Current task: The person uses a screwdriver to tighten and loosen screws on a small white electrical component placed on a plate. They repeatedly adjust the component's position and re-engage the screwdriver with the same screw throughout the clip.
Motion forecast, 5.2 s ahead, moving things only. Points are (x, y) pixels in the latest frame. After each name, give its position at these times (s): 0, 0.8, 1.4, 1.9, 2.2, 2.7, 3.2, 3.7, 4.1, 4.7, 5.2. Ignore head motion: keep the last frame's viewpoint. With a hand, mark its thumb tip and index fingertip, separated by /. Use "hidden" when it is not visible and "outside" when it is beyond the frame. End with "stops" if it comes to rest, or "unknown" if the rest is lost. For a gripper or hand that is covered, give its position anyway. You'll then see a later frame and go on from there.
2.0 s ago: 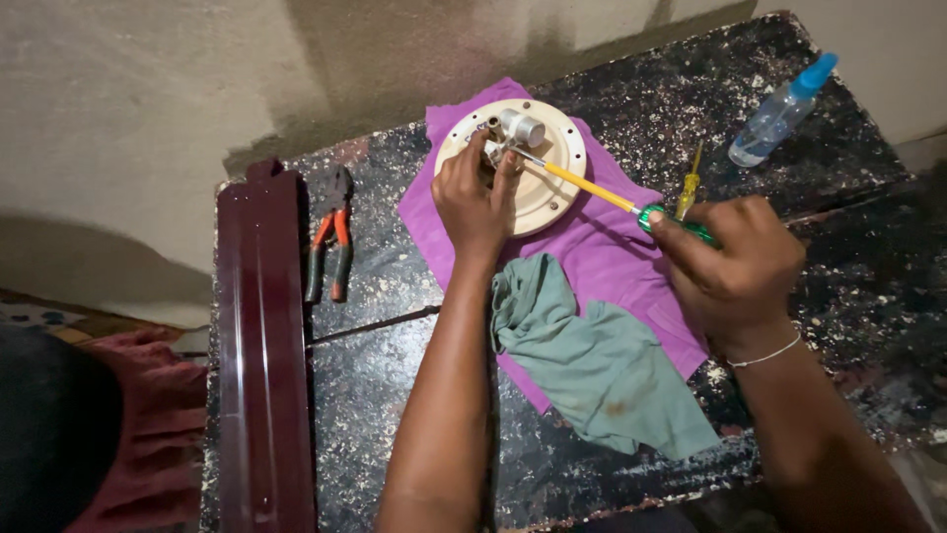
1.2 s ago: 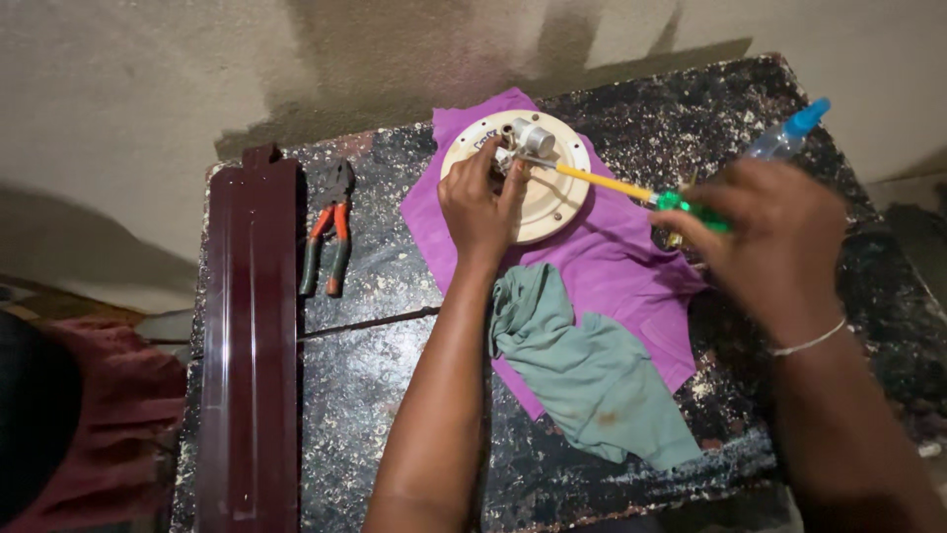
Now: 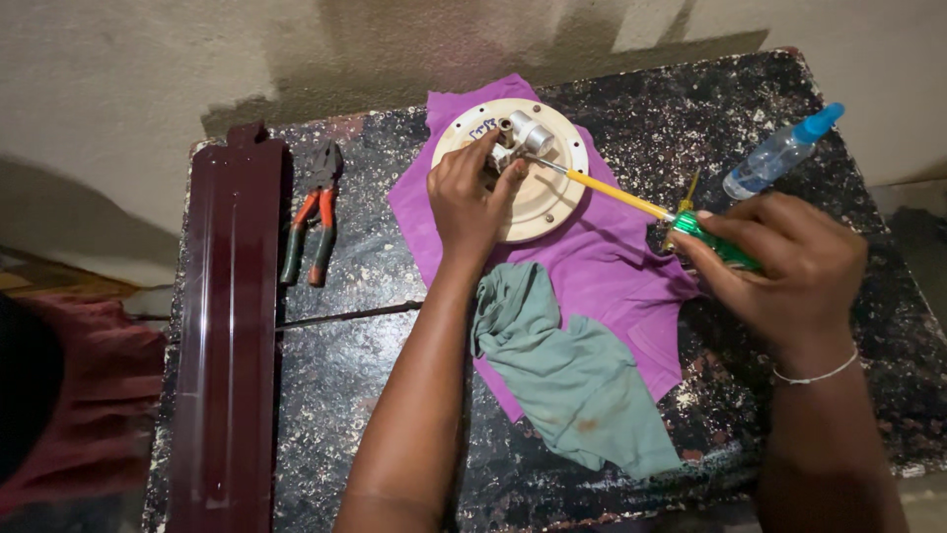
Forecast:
right hand: (681, 238)/(706, 223) (665, 238)/(689, 225) (666, 236)/(694, 231) (662, 235)/(687, 222) (666, 236)/(692, 226) (656, 228)/(687, 215) (675, 235)/(707, 221) (677, 233)/(708, 223) (680, 233)/(709, 221) (673, 229)/(705, 218) (672, 229)/(704, 218)

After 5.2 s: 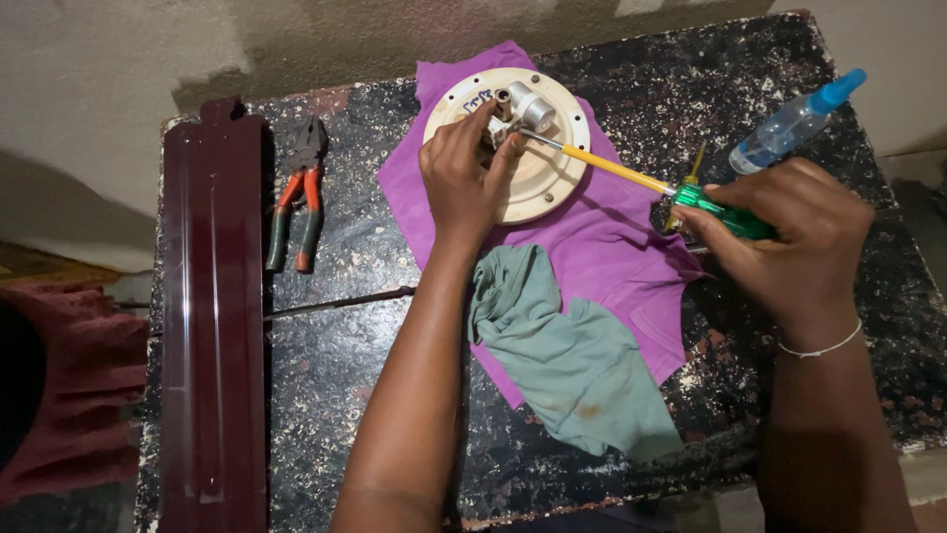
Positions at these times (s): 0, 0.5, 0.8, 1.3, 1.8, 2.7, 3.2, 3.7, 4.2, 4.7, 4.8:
green-handled screwdriver with yellow shaft: (658, 187) (658, 186) (657, 186) (657, 181) (654, 185) (656, 187) (665, 177) (652, 165) (602, 203) hidden hidden
left hand: (523, 139)/(492, 105) (521, 140)/(492, 103) (525, 143)/(494, 106) (521, 142)/(489, 106) (517, 139)/(487, 104) (518, 150)/(491, 110) (517, 148)/(492, 113) (505, 157)/(493, 117) stops
right hand: (681, 207)/(716, 195) (683, 210)/(720, 196) (682, 208)/(714, 198) (681, 214)/(709, 199) (676, 211)/(702, 198) (694, 223)/(705, 187) (701, 213)/(718, 184) (699, 171)/(701, 175) (596, 227)/(618, 214) (510, 142)/(515, 108) (514, 139)/(519, 110)

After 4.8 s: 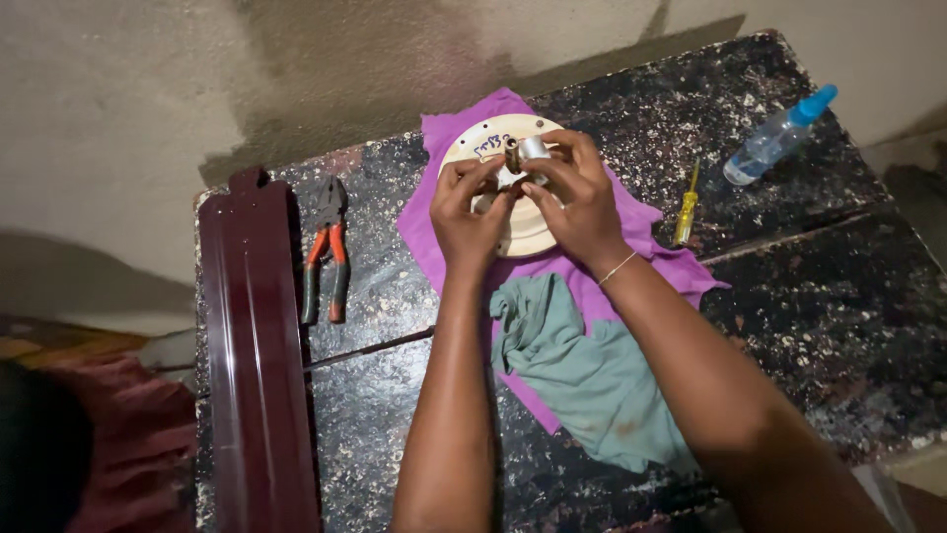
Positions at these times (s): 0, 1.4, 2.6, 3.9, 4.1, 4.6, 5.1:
left hand: (509, 194)/(499, 157) (499, 200)/(483, 152) (509, 165)/(504, 143) (511, 194)/(492, 160) (511, 191)/(492, 160) (512, 185)/(491, 155) (510, 177)/(488, 148)
right hand: (518, 185)/(520, 160) (526, 182)/(525, 160) (531, 181)/(530, 157) (521, 185)/(524, 158) (522, 181)/(524, 154) (522, 176)/(524, 147) (590, 219)/(599, 198)

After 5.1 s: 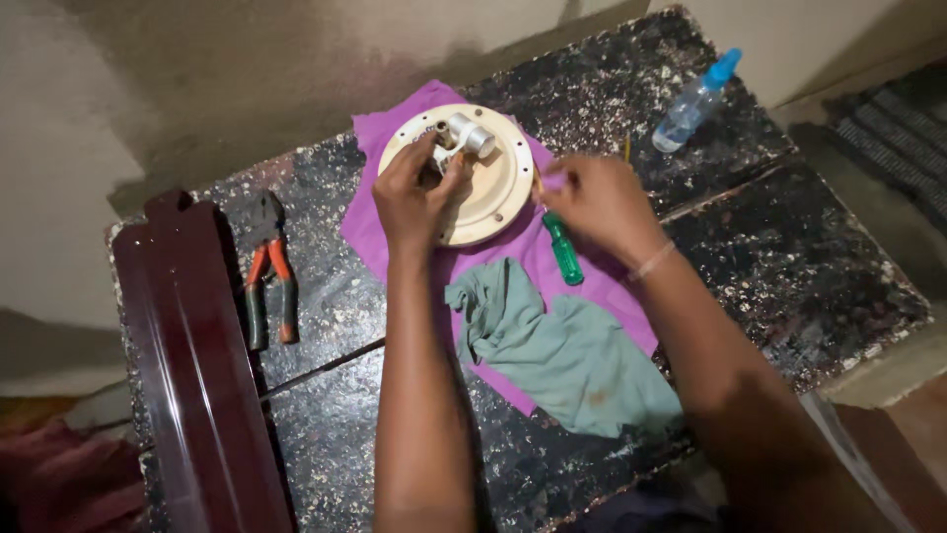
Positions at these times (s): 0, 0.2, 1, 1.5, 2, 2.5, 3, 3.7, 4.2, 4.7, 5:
green-handled screwdriver with yellow shaft: (546, 210) (546, 205) (585, 202) (519, 204) (512, 196) (509, 198) (502, 196) (498, 192) (579, 192) (574, 191) (575, 200)
right hand: (542, 190)/(548, 169) (546, 249)/(547, 193) (568, 210)/(588, 133) (535, 226)/(514, 196) (529, 219)/(508, 191) (534, 219)/(507, 187) (528, 219)/(500, 185) (515, 209)/(496, 183) (524, 184)/(502, 159) (511, 186)/(495, 158) (504, 182)/(498, 163)

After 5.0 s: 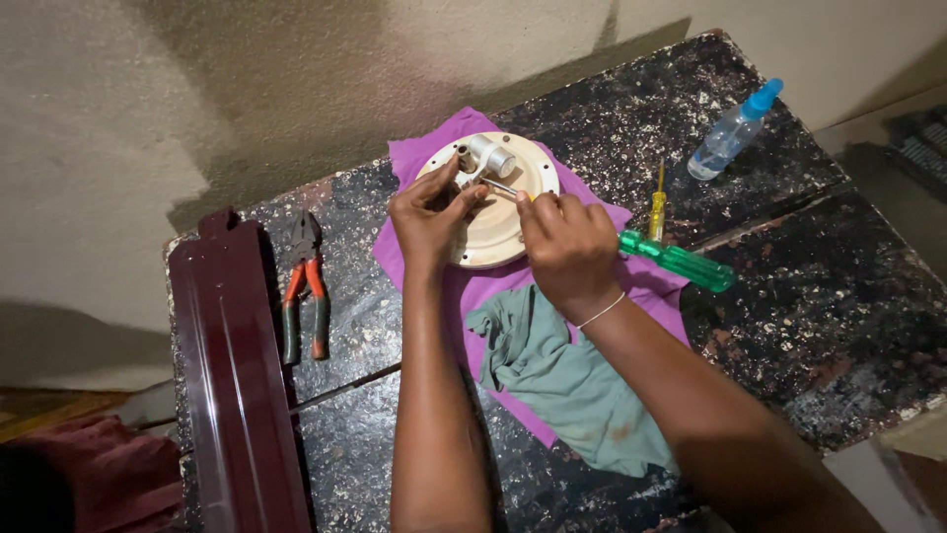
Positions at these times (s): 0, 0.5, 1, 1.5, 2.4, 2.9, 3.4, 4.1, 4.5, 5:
green-handled screwdriver with yellow shaft: (599, 232) (602, 227) (595, 229) (586, 237) (582, 255) (586, 248) (584, 249) (592, 247) (590, 244) (560, 236)
right hand: (526, 213)/(521, 194) (524, 210)/(524, 199) (527, 211)/(522, 190) (525, 203)/(524, 185) (523, 213)/(524, 205) (526, 214)/(526, 204) (524, 216)/(524, 205) (530, 219)/(521, 199) (515, 210)/(515, 197) (532, 236)/(551, 210)

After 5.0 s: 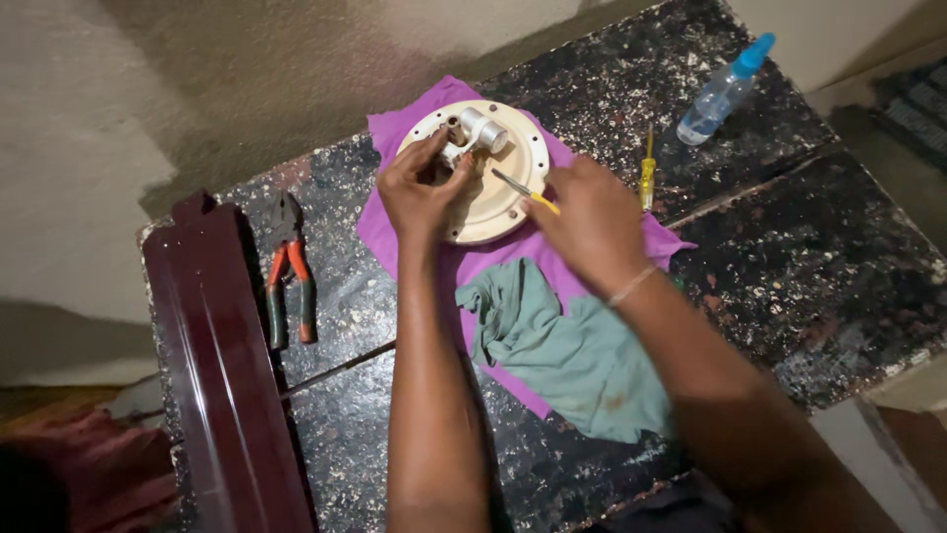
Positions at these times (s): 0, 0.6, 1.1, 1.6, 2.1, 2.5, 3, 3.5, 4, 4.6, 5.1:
green-handled screwdriver with yellow shaft: (550, 206) (590, 209) (592, 231) (592, 228) (588, 227) (592, 224) (588, 224) (590, 224) (587, 227) stops
right hand: (522, 207)/(540, 180) (613, 243)/(612, 204) (618, 257)/(614, 234) (615, 255)/(613, 233) (611, 256)/(618, 226) (620, 250)/(616, 222) (610, 244)/(619, 213) (607, 249)/(615, 223) (604, 253)/(600, 244) (611, 251)/(614, 222) (602, 248)/(614, 228)

